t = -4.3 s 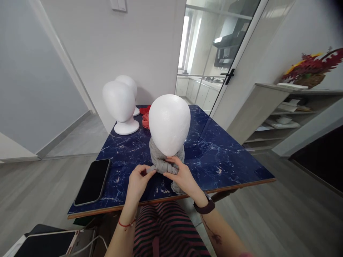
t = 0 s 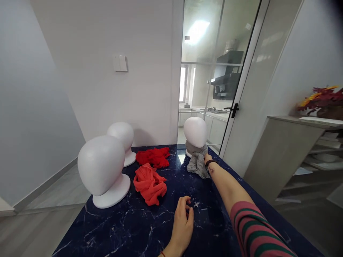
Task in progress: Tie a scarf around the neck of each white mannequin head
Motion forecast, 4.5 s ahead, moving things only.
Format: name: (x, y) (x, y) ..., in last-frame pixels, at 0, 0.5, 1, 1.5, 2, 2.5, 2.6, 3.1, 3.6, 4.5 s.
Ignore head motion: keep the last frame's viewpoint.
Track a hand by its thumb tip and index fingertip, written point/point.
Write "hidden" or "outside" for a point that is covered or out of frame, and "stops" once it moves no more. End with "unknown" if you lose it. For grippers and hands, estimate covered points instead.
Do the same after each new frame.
coral scarf: (150, 183) (150, 183) (150, 183) (150, 183) (150, 183) (150, 183) (150, 183) (150, 183) (150, 183) (152, 213)
left hand: (191, 207)/(193, 200) (190, 207)/(192, 200) (191, 209)/(191, 203) (190, 249)/(195, 236) unknown

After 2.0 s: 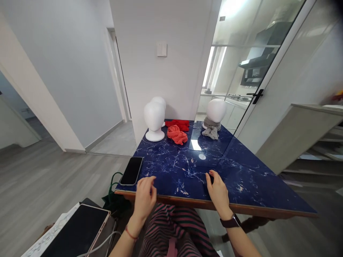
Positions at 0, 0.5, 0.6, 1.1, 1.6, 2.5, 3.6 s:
coral scarf: (177, 135) (177, 135) (177, 135) (177, 135) (177, 135) (179, 146) (196, 153)
left hand: (152, 185)/(157, 177) (140, 179)/(130, 166) (139, 177)/(127, 164) (137, 172)/(127, 161) (174, 180)/(180, 172) (172, 153)/(176, 151) (174, 149)/(174, 146)
right hand: (208, 174)/(209, 171) (207, 175)/(208, 173) (206, 175)/(208, 173) (207, 176)/(209, 173) (205, 174)/(206, 171) (179, 153)/(181, 146) (233, 132)/(223, 135)

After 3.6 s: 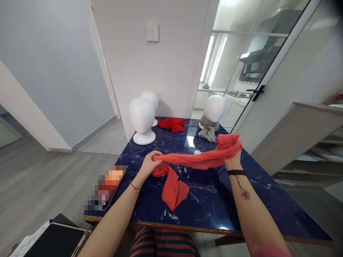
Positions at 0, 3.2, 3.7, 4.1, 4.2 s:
white mannequin head: (143, 120) (180, 143) stops
coral scarf: (190, 161) (232, 165) (229, 159) stops
left hand: (164, 160)/(163, 155) (169, 154)/(169, 147) (168, 149)/(166, 138) (161, 146)/(164, 143) (155, 143)/(159, 139)
right hand: (235, 138)/(223, 140) (190, 145)/(186, 144) unknown

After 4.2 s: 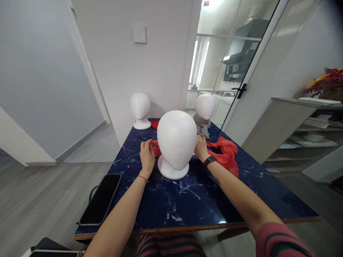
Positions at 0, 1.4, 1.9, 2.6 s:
coral scarf: (224, 155) (211, 168) (209, 171) (179, 179)
left hand: (151, 145)/(154, 140) (170, 170)/(170, 168) (165, 177)/(164, 181) (178, 170)/(181, 171)
right hand: (191, 142)/(190, 141) (181, 168)/(189, 158) (181, 169)/(189, 159) (186, 172)/(189, 161)

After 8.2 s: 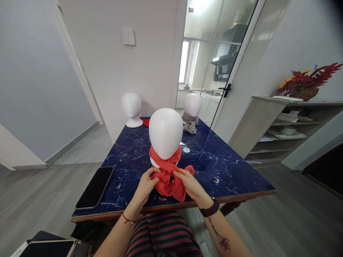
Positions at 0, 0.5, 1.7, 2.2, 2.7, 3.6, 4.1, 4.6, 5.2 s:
coral scarf: (169, 174) (168, 173) (165, 168) (167, 170) (166, 166) (167, 166) (167, 165) (164, 163) (164, 162)
left hand: (164, 178)/(162, 171) (160, 180)/(161, 168) (164, 170)/(161, 168) (162, 169)/(160, 166) (163, 168)/(161, 164) (166, 169)/(162, 163) (157, 173)/(155, 173) (126, 174)/(127, 176) (148, 168)/(150, 171)
right hand: (173, 171)/(169, 169) (175, 172)/(171, 169) (163, 190)/(158, 178) (164, 193)/(168, 187) (169, 168)/(166, 168) (172, 164)/(173, 164) (178, 163)/(174, 162) (179, 160)/(175, 158) (178, 160)/(174, 159)

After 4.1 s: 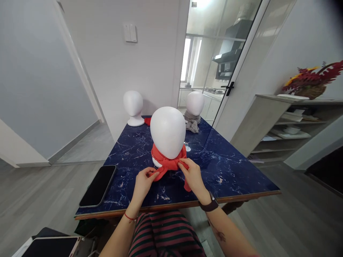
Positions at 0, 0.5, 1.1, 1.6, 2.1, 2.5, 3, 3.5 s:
white mannequin head: (168, 136) (168, 136) (168, 136) (168, 136) (168, 136) (168, 136) (167, 137) (189, 121)
coral scarf: (169, 164) (166, 162) (166, 161) (168, 169) (167, 169) (168, 169) (168, 170) (194, 153)
left hand: (159, 172)/(158, 173) (129, 173)/(130, 175) (150, 167)/(152, 170) (170, 170)/(169, 177) (153, 167)/(151, 160) (166, 171)/(162, 168) (156, 163)/(155, 155) (186, 147)/(185, 143)
right hand: (180, 162)/(177, 161) (182, 160)/(177, 158) (180, 159)/(177, 158) (175, 164)/(173, 163) (189, 158)/(189, 153) (172, 171)/(172, 169) (182, 158)/(178, 156) (203, 146)/(203, 145)

